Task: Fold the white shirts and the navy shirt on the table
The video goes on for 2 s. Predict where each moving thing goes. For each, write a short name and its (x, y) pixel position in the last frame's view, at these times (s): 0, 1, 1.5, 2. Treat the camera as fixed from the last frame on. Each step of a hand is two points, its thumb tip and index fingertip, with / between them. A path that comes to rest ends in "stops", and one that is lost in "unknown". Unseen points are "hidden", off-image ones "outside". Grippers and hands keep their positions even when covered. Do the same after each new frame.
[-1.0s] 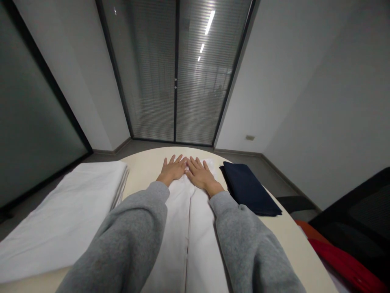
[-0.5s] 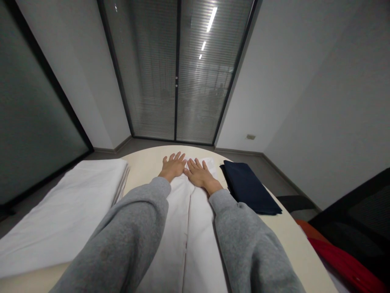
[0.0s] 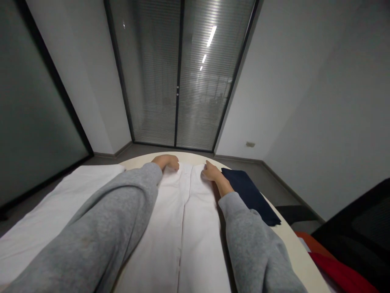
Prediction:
white shirt: (184, 220) (168, 271) outside outside
left hand: (175, 169)/(178, 165) (142, 189)/(151, 186) unknown
right hand: (205, 171)/(206, 160) (212, 200)/(204, 194) unknown

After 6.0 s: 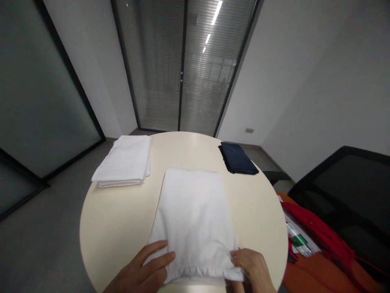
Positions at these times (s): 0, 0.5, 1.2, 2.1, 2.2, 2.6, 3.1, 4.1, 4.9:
white shirt: (194, 222) (194, 219) (191, 226) (191, 226) (191, 226) (191, 226) (191, 226) (194, 198) (191, 217)
left hand: (158, 272)/(164, 281) (163, 268)/(172, 259) (191, 193)/(191, 177) (198, 219)/(198, 191) (198, 220)/(198, 191) (197, 216)/(199, 192) (201, 269)/(208, 251) (195, 238)/(203, 217) (189, 184)/(187, 172)
right hand: (239, 268)/(233, 266) (245, 244)/(244, 246) (191, 191)/(194, 175) (196, 206)/(195, 185) (197, 220)/(197, 195) (206, 272)/(194, 233) (208, 253)/(195, 241) (182, 177)/(184, 175) (218, 189)/(217, 177)

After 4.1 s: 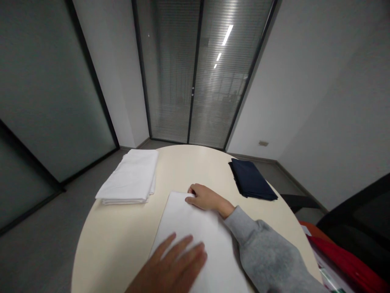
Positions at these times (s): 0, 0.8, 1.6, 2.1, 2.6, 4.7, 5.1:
white shirt: (198, 238) (193, 268) (193, 268) (193, 268) (193, 268) (173, 268) (171, 274)
left hand: (198, 288)/(208, 259) (194, 208)/(193, 193) (194, 213)/(189, 194) outside/(228, 281) outside unknown
right hand: (188, 199)/(189, 196) (227, 218)/(227, 201) (207, 205)/(206, 192) (205, 215)/(208, 199) (202, 214)/(206, 198) (202, 279)/(193, 269) (200, 287)/(193, 279)

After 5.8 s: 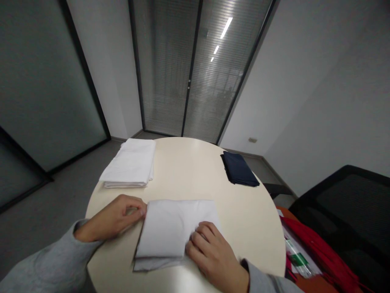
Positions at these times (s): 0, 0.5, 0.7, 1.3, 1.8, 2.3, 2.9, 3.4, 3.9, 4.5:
white shirt: (178, 233) (180, 232) (179, 232) (178, 234) (178, 234) (178, 234) (196, 243) (189, 233) (190, 229) (186, 233)
left hand: (149, 208)/(144, 221) (187, 235)/(196, 215) (185, 237)/(195, 216) (183, 241)/(197, 215) (153, 254)/(160, 221) outside/(199, 244) (188, 262)/(197, 226) (203, 272)/(207, 235) (198, 242)/(200, 245) (195, 262)/(203, 251)
right hand: (192, 250)/(187, 247) (189, 252)/(187, 252) (192, 261)/(189, 258) (177, 234)/(178, 204) (185, 233)/(188, 206) (193, 201)/(190, 191) (193, 228)/(196, 216) (202, 207)/(197, 197) (229, 264)/(234, 242) (227, 265)/(218, 234)

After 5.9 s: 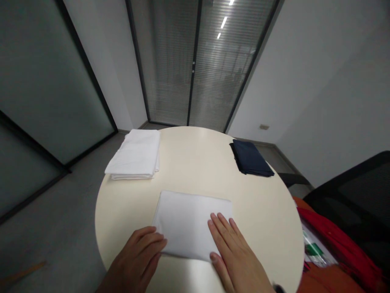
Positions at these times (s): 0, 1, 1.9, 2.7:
white shirt: (192, 225) (195, 233) (206, 200) (195, 240)
left hand: (156, 250)/(167, 245) (151, 264)/(159, 271) (172, 206)/(176, 217) (201, 226)/(204, 200)
right hand: (215, 253)/(209, 223) (222, 212)/(219, 199) (245, 226)/(237, 228) (198, 217)/(199, 195)

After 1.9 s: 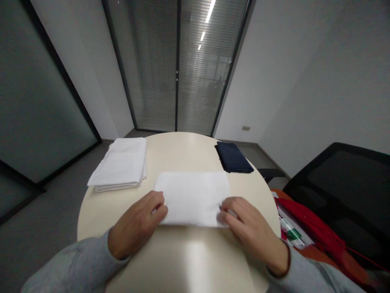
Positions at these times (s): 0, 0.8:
white shirt: (193, 199) (185, 241)
left hand: (159, 209)/(164, 219) (189, 225)/(191, 201)
right hand: (226, 218)/(220, 221) (187, 218)/(186, 196)

